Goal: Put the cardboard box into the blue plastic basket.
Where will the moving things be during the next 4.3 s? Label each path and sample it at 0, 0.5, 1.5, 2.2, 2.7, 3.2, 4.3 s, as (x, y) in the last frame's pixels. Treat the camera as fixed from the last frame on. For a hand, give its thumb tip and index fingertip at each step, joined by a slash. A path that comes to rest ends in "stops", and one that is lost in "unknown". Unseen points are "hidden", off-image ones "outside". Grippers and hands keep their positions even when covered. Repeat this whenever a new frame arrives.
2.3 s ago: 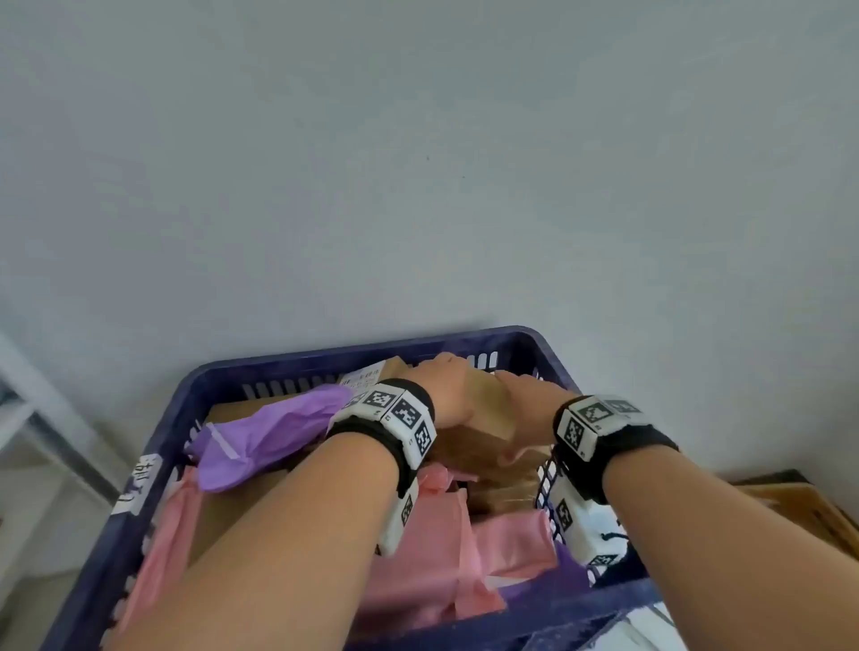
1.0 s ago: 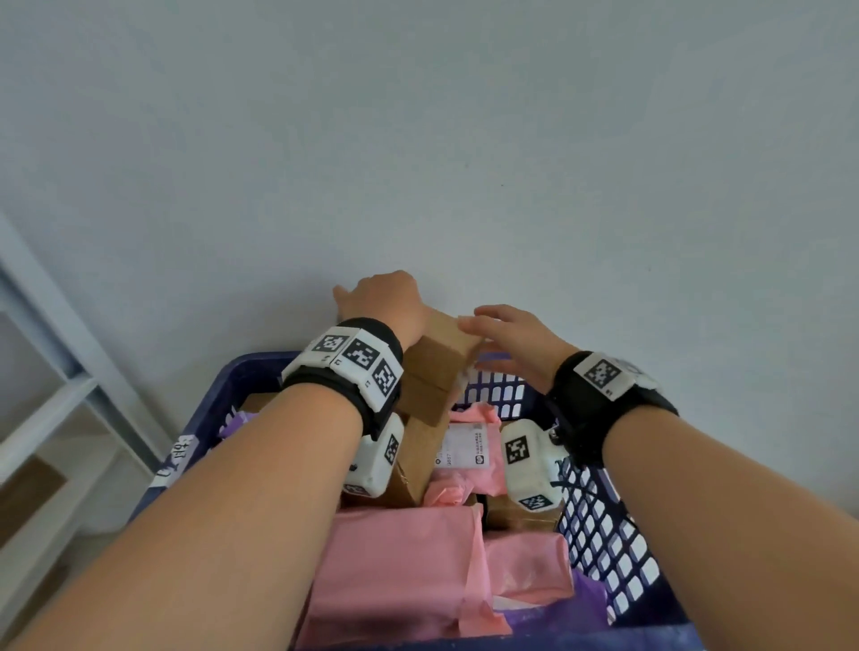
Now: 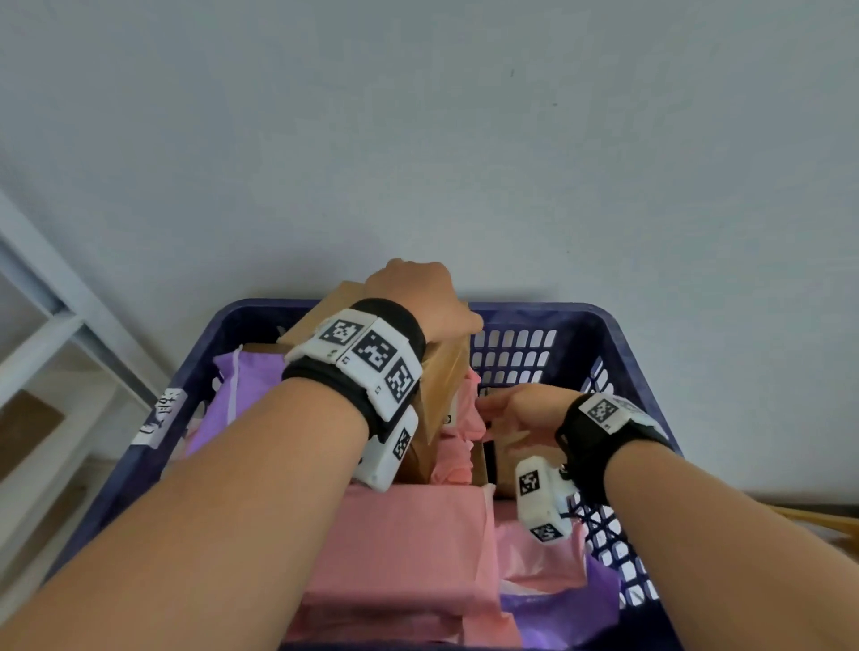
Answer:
cardboard box with white label: (389, 336) (375, 348) (374, 349) (378, 339) (406, 354) (406, 354) (393, 348)
small taped cardboard box: (514, 466) (511, 431) (523, 421) (503, 381) (520, 294) (506, 267) (537, 421)
left hand: (472, 314)/(438, 316) (451, 319)/(424, 315) (446, 321)/(423, 318) (458, 302)/(458, 316) (431, 220)/(442, 268) (448, 175)/(442, 265) (444, 329)/(435, 302)
right hand: (507, 435)/(466, 416) (478, 449)/(500, 431) (530, 382)/(573, 368) (493, 341)/(537, 342) (541, 291)/(577, 227) (582, 294)/(534, 224) (497, 429)/(558, 356)

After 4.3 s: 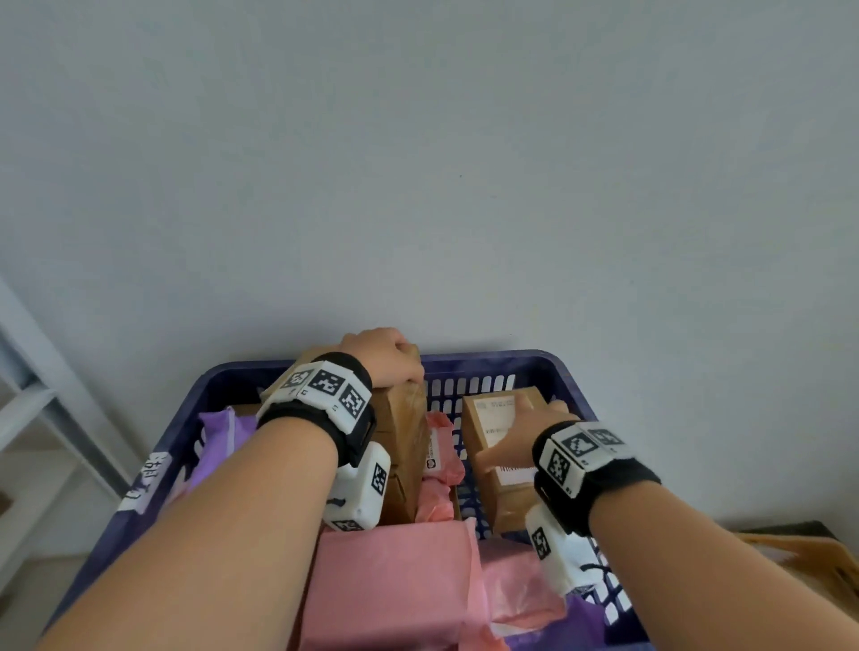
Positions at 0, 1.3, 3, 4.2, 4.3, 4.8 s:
cardboard box with white label: (376, 396) (358, 400) (444, 355) (508, 462) (506, 462) (519, 460)
small taped cardboard box: (507, 454) (493, 483) (493, 483) hidden hidden hidden
left hand: (421, 377)/(410, 354) (319, 354)/(297, 361) (435, 314)/(419, 251) (469, 438)/(471, 440) (466, 418)/(469, 427) (482, 476)/(482, 486)
right hand: (473, 464)/(519, 395) (442, 416)/(446, 383) (428, 340)/(450, 268) (518, 423)/(517, 408) (519, 423)/(518, 418) (545, 588)/(571, 560)

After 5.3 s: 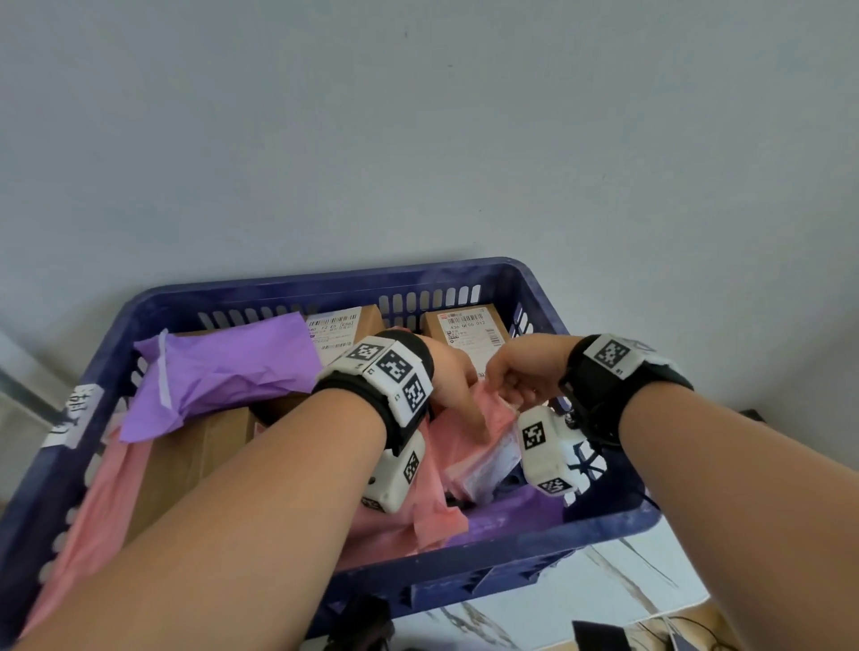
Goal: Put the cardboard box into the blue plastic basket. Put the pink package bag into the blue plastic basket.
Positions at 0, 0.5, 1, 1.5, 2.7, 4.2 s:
pink package bag with orange writing: (476, 440) (473, 335) (432, 303) (408, 310) (414, 312) (389, 287)
small purple package bag: (510, 515) (510, 515) (510, 515) (508, 525) (488, 491) (505, 499)
left hand: (495, 437)/(470, 399) (473, 294)/(453, 294) (415, 256)/(394, 268) (379, 274)/(375, 291) (377, 281)/(380, 293) (356, 252)/(333, 247)
right hand: (496, 395)/(504, 396) (499, 268)/(510, 300) (481, 476)/(481, 481) (497, 527)/(454, 476) (474, 494)/(475, 476) (462, 374)/(476, 378)

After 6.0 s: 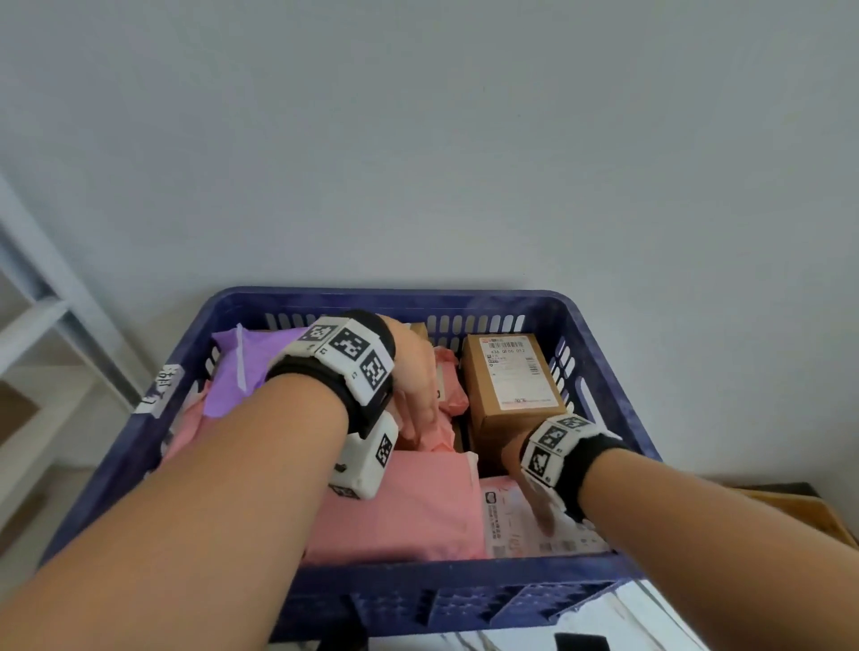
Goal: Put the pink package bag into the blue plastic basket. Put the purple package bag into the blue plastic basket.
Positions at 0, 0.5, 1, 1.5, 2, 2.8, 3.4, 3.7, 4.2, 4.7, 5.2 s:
large cardboard box with taped seam: (416, 333) (416, 333) (416, 333) (375, 380) (339, 339) (295, 327) (295, 347) (304, 315) (295, 316) (267, 318) (267, 318)
large purple package bag: (250, 365) (250, 365) (325, 364) (306, 362) (255, 319) (177, 325) (171, 329) (184, 328) (185, 326) (176, 324) (176, 324)
small pink package bag with label: (448, 383) (448, 383) (448, 383) (448, 383) (448, 383) (392, 381) (316, 321) (312, 349) (312, 349) (329, 388) (327, 390)
crumpled pink package bag: (436, 434) (436, 434) (436, 434) (436, 434) (436, 434) (436, 434) (436, 434) (436, 434) (372, 411) (366, 412) (371, 400)
left hand: (427, 431)/(425, 428) (360, 301)/(365, 314) (385, 368)/(369, 332) (283, 372)/(303, 339) (318, 298)/(304, 282) (311, 338)/(287, 263) (340, 355)/(337, 257) (329, 350)/(332, 342) (341, 353)/(345, 335) (384, 386)/(390, 368) (355, 395)/(400, 366)
right hand: (524, 498)/(504, 457) (530, 490)/(522, 460) (436, 375)/(442, 389) (389, 344)/(411, 359) (403, 299)/(400, 327) (424, 376)/(434, 372) (351, 285)/(345, 318) (398, 371)/(391, 372) (403, 380)/(391, 364) (415, 391)/(377, 376) (418, 387)/(422, 388)

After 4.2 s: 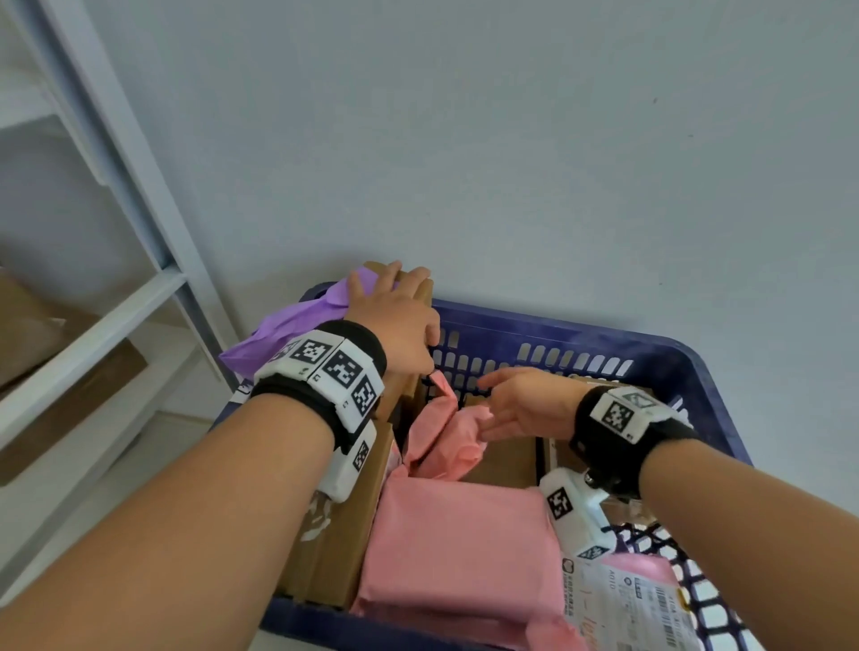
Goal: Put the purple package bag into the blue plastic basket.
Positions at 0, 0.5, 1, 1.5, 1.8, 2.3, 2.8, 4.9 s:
large cardboard box with taped seam: (392, 329) (361, 327) stops
small pink package bag with label: (429, 420) (440, 445) (431, 438) (428, 435) (425, 446) hidden hidden hidden
crumpled pink package bag: (456, 446) (455, 454) (459, 439) (450, 442) (442, 449) (440, 451) (439, 453) hidden
small narrow cardboard box: (507, 460) (507, 460) (507, 460) (495, 412) (501, 428) (507, 427) (526, 380) hidden
left hand: (431, 373)/(436, 353) (470, 418)/(477, 397) (437, 420)/(485, 393) (447, 418)/(460, 416) (449, 457)/(426, 437) (439, 419)/(441, 408) (431, 432)/(434, 418) unknown
right hand: (488, 411)/(474, 388) (500, 427)/(461, 403) (496, 415)/(499, 415) (501, 434)/(496, 396) (502, 450)/(506, 414) (498, 477)/(484, 425) (504, 451)/(507, 365) unknown

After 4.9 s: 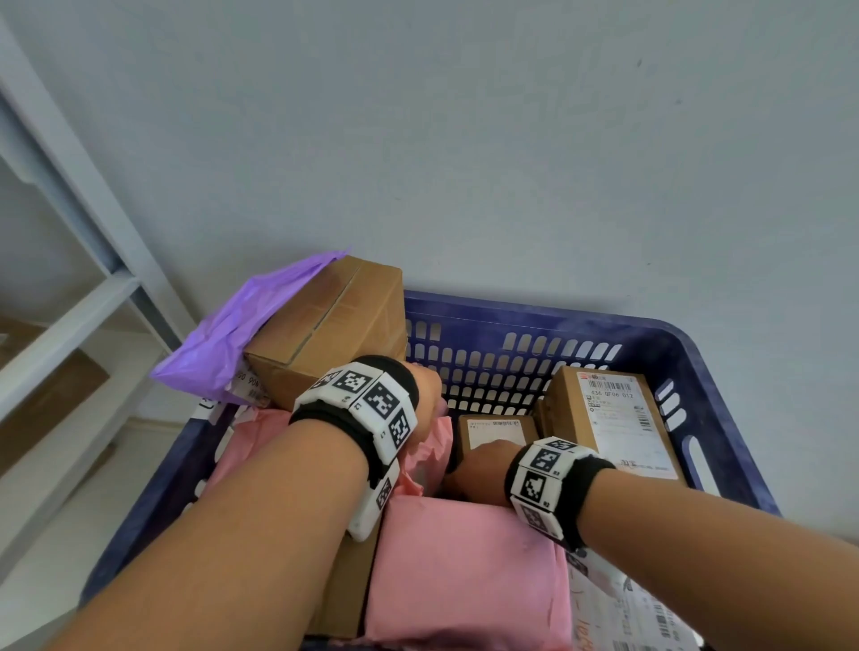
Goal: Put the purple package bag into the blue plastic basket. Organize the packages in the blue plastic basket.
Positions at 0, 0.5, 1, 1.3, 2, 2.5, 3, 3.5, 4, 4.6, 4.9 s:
crumpled pink package bag: hidden hidden (426, 455) (436, 470) (429, 543) (450, 553) (439, 571) stops
large pink package bag: (467, 573) (467, 573) (467, 573) (473, 578) (525, 431) (523, 407) (507, 389) (486, 381) (479, 376) (500, 337) (500, 321)
small narrow cardboard box: hidden hidden (499, 433) (555, 529) (555, 529) (555, 529) (555, 529) (555, 529) (555, 529) hidden hidden
cardboard box with barcode label: hidden hidden hidden hidden (457, 591) (457, 591) (457, 591) (452, 590) (447, 571) (504, 495) (510, 480)

